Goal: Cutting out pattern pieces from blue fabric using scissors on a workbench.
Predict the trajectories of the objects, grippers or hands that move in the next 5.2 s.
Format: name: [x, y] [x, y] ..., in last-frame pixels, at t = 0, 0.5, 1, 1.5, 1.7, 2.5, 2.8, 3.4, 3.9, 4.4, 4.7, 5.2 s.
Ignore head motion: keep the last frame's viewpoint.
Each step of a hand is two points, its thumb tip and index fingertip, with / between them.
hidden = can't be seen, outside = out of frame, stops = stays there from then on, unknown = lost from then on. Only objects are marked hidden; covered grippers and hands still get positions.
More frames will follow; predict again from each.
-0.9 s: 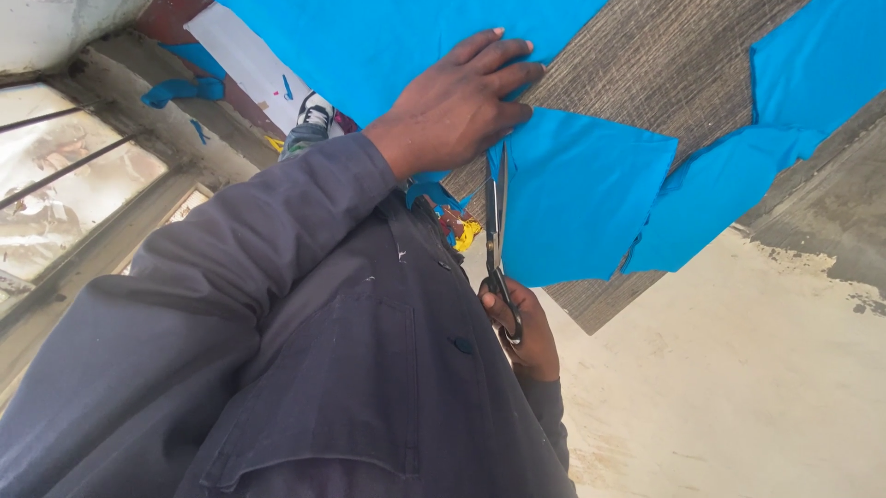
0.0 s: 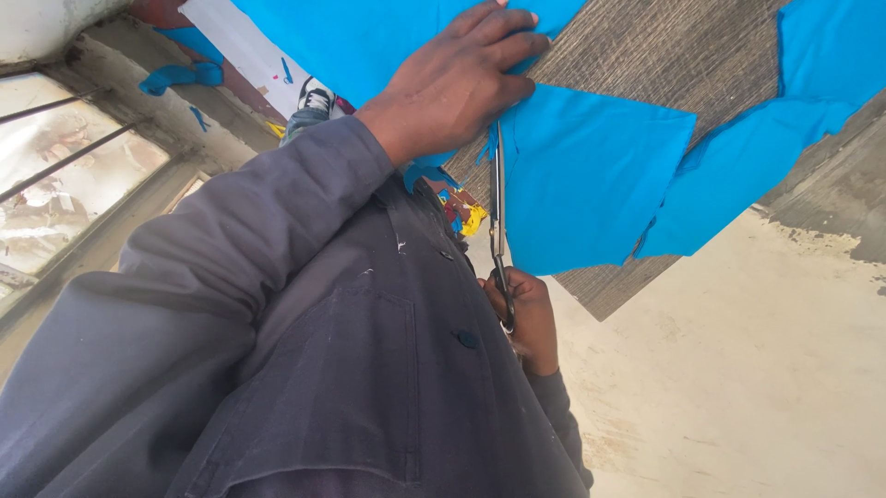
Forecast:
black-handled scissors: [498, 238] [504, 227] [502, 225] [502, 219] [494, 212] [488, 204] [499, 213] [600, 271] [607, 280] [651, 306] [632, 258] [672, 214]
four-sided blue fabric pattern piece: [588, 177] [588, 177] [588, 177] [588, 177] [588, 177] [588, 177] [588, 177] [588, 177] [610, 188] [614, 205] [629, 162] [618, 133]
left hand: [519, 95]/[540, 85] [509, 85]/[526, 77] [506, 80]/[523, 74] [494, 71]/[508, 54] [495, 69]/[502, 56] [493, 69]/[503, 50] [494, 71]/[501, 55] [472, 180]/[534, 92] [533, 169]/[558, 128] [571, 154]/[564, 140] [570, 123]/[559, 109] [543, 116]/[533, 112]
right hand: [479, 280]/[485, 293] [482, 267]/[488, 282] [477, 266]/[491, 291] [480, 258]/[481, 271] [473, 248]/[467, 256] [456, 237]/[467, 260] [469, 253]/[474, 279] [561, 291]/[543, 318] [568, 300]/[553, 311] [620, 313]/[607, 323] [611, 290]/[610, 300] [653, 288]/[668, 272]

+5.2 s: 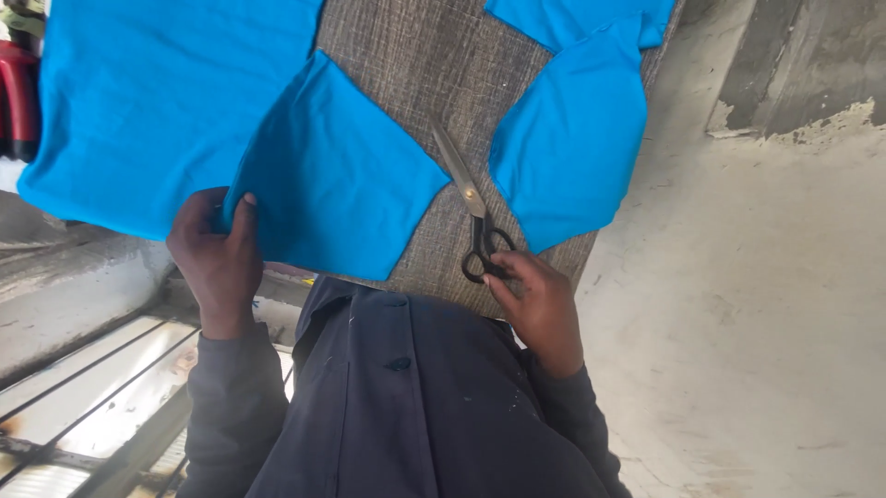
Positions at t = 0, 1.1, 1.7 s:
black-handled scissors: [472, 201] [457, 211] [457, 211]
four-sided blue fabric pattern piece: [336, 173] [283, 224] [92, 153]
rounded blue fabric offcut: [570, 141] [615, 162] [572, 183]
left hand: [253, 196]/[244, 198] [210, 160]/[233, 147] [13, 229]/outside
right hand: [487, 275]/[494, 253] [623, 208]/[615, 200] [574, 231]/[567, 222]

